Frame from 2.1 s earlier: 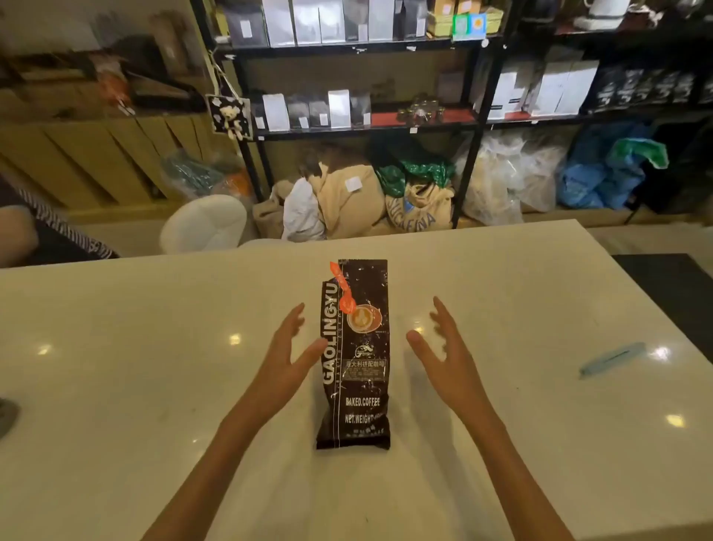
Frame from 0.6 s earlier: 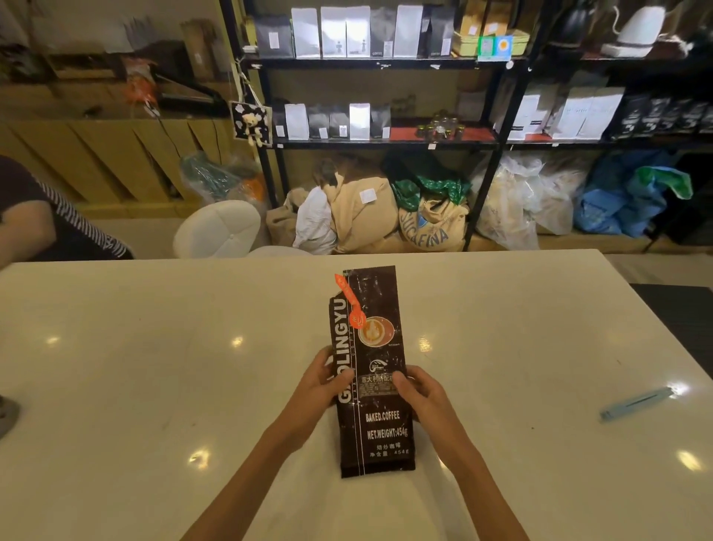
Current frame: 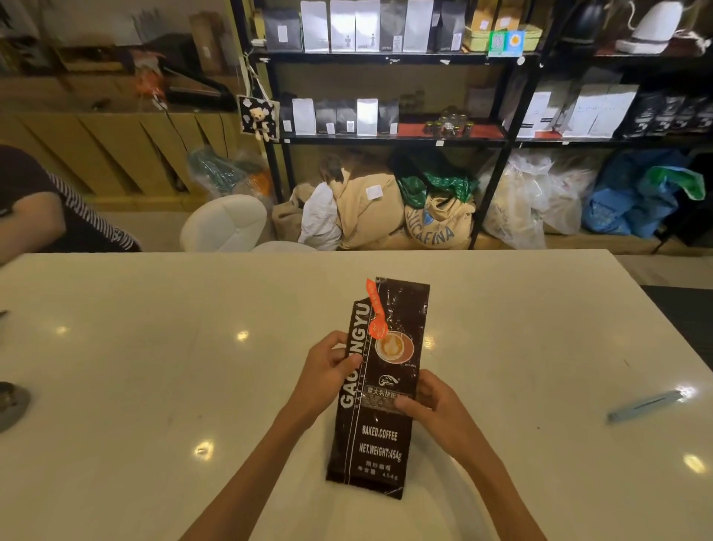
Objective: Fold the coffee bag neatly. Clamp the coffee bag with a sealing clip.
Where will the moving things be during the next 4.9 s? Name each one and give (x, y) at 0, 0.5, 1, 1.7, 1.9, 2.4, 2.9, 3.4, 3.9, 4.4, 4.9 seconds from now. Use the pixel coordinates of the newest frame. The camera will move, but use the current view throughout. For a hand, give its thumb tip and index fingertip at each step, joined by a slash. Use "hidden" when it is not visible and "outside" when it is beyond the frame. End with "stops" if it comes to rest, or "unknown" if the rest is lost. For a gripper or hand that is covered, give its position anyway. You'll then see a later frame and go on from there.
dark brown coffee bag: (379, 387) (403, 380) (439, 368) (431, 344) (430, 369) (469, 370) (473, 381) (459, 401) (366, 385) (317, 388) (330, 382)
light blue sealing clip: (644, 406) (644, 406) (644, 406) (644, 406) (644, 406) (644, 406) (644, 406) (642, 408) (478, 353) (372, 333) (361, 327)
left hand: (359, 353)/(360, 346) (380, 338)/(386, 329) (422, 353)/(432, 311) (400, 353)/(411, 315) (402, 341)/(412, 331) (442, 321)/(446, 325) (441, 328)/(451, 342) (435, 350)/(438, 366) (336, 341)/(345, 355) (294, 347)/(300, 358) (318, 336)/(312, 333)
right hand: (396, 396)/(396, 378) (411, 377)/(436, 331) (455, 353)/(466, 325) (450, 368)/(453, 330) (458, 351)/(455, 334) (490, 313)/(495, 315) (513, 350)/(486, 378) (651, 432)/(645, 407) (487, 364)/(479, 360) (374, 340)/(371, 320) (347, 341)/(354, 344)

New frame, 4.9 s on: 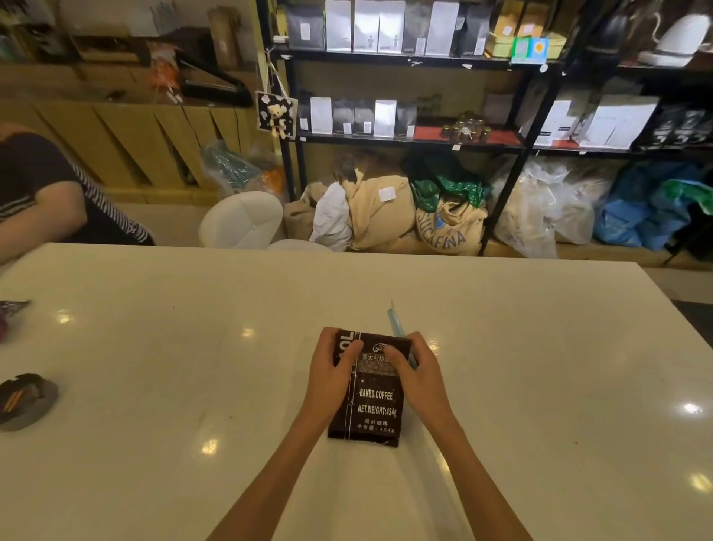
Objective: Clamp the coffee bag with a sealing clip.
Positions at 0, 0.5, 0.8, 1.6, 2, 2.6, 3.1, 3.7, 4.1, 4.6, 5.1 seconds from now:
dark brown coffee bag: (371, 388) (368, 387) (367, 388) (370, 390) (366, 388) (372, 393) (378, 385) (376, 382) (376, 382) (361, 362) (364, 361)
light blue sealing clip: (401, 332) (397, 337) (386, 347) (392, 372) (470, 351) (374, 348) (376, 338) (372, 336) (371, 337) (354, 320) (359, 316)
left hand: (356, 340)/(351, 337) (350, 347)/(364, 350) (353, 336)/(358, 354) (347, 335)/(359, 353) (353, 354)/(353, 335) (364, 353)/(323, 309) (354, 333)/(359, 332) (352, 333)/(354, 327) (348, 335)/(350, 329) (348, 328)/(332, 317) (342, 338)/(343, 338)
right hand: (387, 346)/(392, 350) (409, 346)/(406, 330) (400, 351)/(394, 334) (401, 383)/(391, 368) (506, 374)/(502, 362) (397, 352)/(406, 333) (401, 341)/(410, 325) (376, 338)/(386, 338) (376, 337)/(387, 337) (369, 342)/(378, 341) (376, 343)/(383, 347)

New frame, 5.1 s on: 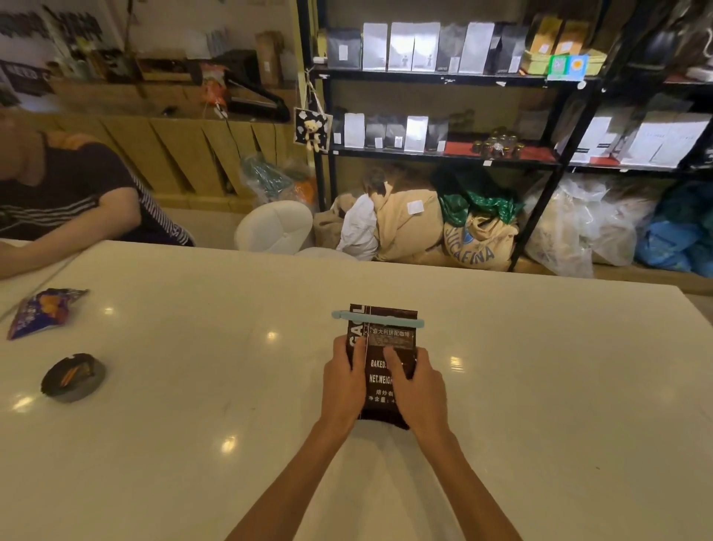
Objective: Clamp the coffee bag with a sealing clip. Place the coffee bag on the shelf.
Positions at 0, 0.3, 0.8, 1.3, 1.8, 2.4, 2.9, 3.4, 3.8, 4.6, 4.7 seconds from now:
dark brown coffee bag: (381, 365) (388, 364) (375, 369) outside hidden outside outside outside (685, 180) (513, 119) (501, 115)
light blue sealing clip: (378, 319) (383, 317) (379, 323) (668, 540) hidden outside outside outside (669, 154) (501, 101) (490, 96)
left hand: (361, 341)/(362, 341) (359, 336)/(368, 345) (351, 331)/(371, 345) outside unknown
right hand: (393, 347)/(400, 353) (412, 341)/(404, 350) (412, 349)/(393, 365) outside unknown

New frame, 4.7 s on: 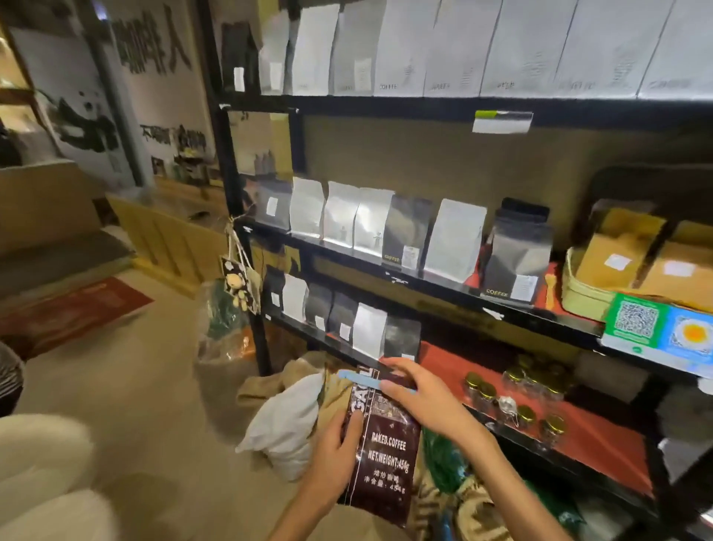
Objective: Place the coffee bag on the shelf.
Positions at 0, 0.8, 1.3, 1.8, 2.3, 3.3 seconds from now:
dark brown coffee bag: (381, 446) (439, 343) (430, 353) stops
light blue sealing clip: (374, 383) (442, 329) (434, 342) stops
left hand: (359, 411)/(368, 407) (403, 323)/(408, 311) (401, 333)/(406, 327) (403, 334)/(403, 334) (402, 335)/(405, 335) (401, 330)/(416, 326)
right hand: (380, 382)/(380, 364) (441, 336)/(446, 328) (433, 347)/(435, 338) (433, 346)/(436, 340) (428, 346)/(430, 339) (429, 343)/(444, 332)

